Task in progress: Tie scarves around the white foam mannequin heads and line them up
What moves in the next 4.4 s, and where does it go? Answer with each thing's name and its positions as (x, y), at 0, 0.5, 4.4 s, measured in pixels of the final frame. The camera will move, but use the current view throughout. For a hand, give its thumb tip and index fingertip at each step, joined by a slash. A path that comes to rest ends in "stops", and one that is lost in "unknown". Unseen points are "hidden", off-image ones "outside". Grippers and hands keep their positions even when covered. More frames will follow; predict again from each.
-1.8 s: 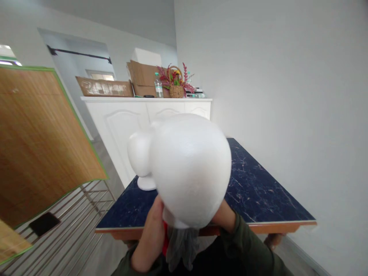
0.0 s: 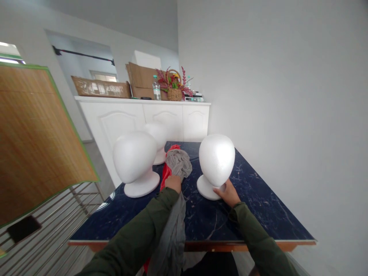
gray scarf: (177, 180) (173, 194) (219, 195)
left hand: (180, 182)/(178, 179) (174, 166)/(176, 164) (217, 202)/(217, 196)
right hand: (215, 189)/(220, 174) (204, 200)/(202, 196) (212, 196)/(210, 194)

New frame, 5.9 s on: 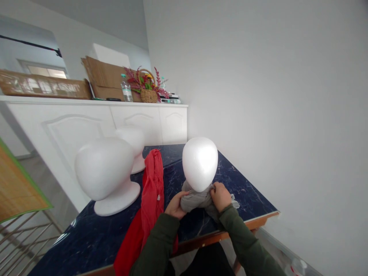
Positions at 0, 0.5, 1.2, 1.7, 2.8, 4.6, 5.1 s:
white foam mannequin head: (200, 169) (200, 169) (200, 169) (200, 169) (200, 169) (231, 138) (218, 140)
gray scarf: (201, 200) (201, 205) (205, 210) (213, 211) (210, 204) (233, 156) (218, 154)
left hand: (191, 194)/(195, 192) (195, 198)/(196, 194) (193, 198)/(190, 194) (193, 197)/(190, 195) (215, 242)/(214, 224) unknown
right hand: (215, 190)/(213, 189) (201, 214)/(198, 207) (215, 211)/(212, 216) (233, 219)/(224, 215) (206, 190)/(205, 198) (242, 151)/(241, 147) (223, 155)/(223, 153)

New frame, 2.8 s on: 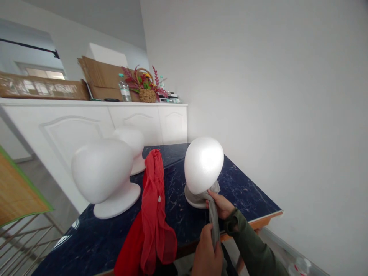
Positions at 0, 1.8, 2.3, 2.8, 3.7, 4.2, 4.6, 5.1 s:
white foam mannequin head: (204, 169) (233, 136) (219, 138) stops
white foam mannequin head: (105, 176) (105, 176) (105, 176) (105, 176) (105, 176) (110, 176) (170, 166) (202, 166)
gray scarf: (212, 205) (235, 154) (219, 152) (221, 155) stops
right hand: (208, 190)/(207, 198) (243, 149)/(243, 145) (224, 154)/(224, 152) (228, 162)/(230, 158) (162, 204)/(159, 194) unknown

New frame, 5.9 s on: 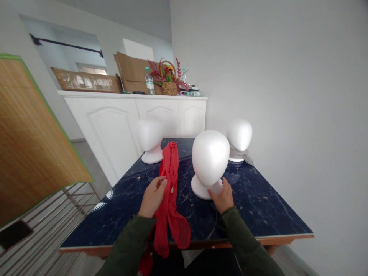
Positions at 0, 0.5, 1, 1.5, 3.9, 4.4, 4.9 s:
coral pink scarf: (169, 188) (160, 188) (175, 190) (205, 221) (202, 112) (186, 168) (225, 199)
bright red scarf: (137, 228) (146, 209) (152, 195) (154, 199) (149, 182) stops
left hand: (170, 180)/(169, 178) (159, 206)/(163, 198) (167, 217)/(164, 203) (166, 209)/(161, 201) (173, 127)/(173, 124) (190, 175)/(189, 176) (206, 189)/(206, 173)
right hand: (211, 188)/(222, 179) (157, 221)/(170, 197) (199, 205)/(195, 204) (266, 252)/(268, 252) (230, 116)/(229, 113) unknown

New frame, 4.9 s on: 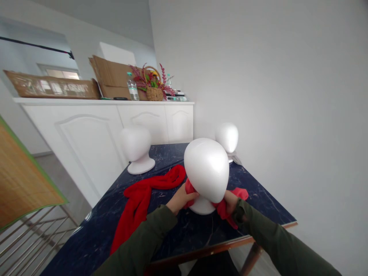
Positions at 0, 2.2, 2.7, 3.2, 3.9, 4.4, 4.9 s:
coral pink scarf: (221, 205) (188, 212) (187, 211) (188, 214) (188, 207) (190, 208) (192, 203)
left hand: (200, 195)/(198, 179) (186, 207)/(183, 210) (187, 209)/(185, 211) (187, 206)/(188, 206) (182, 193)/(183, 196) (185, 208)/(184, 206) (181, 202)/(181, 204)

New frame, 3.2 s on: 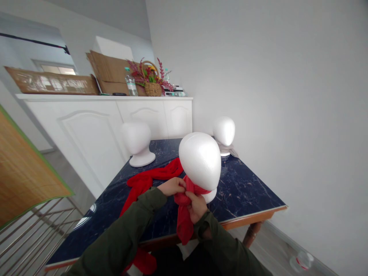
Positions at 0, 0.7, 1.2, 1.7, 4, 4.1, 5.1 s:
white foam mannequin head: (200, 165) (200, 165) (200, 165) (200, 165) hidden (200, 161) (211, 160)
coral pink scarf: (186, 199) (186, 193) (188, 194) (190, 190) (200, 222) (196, 197) (204, 195)
left hand: (185, 192)/(186, 193) (181, 181)/(182, 184) (183, 194)/(182, 193) (180, 188)/(180, 191) unknown
right hand: (186, 192)/(188, 189) (191, 199)/(192, 197) (206, 192)/(211, 181) (199, 192)/(206, 178) (191, 199)/(185, 199) (190, 199)/(189, 204) (216, 186)/(221, 169)

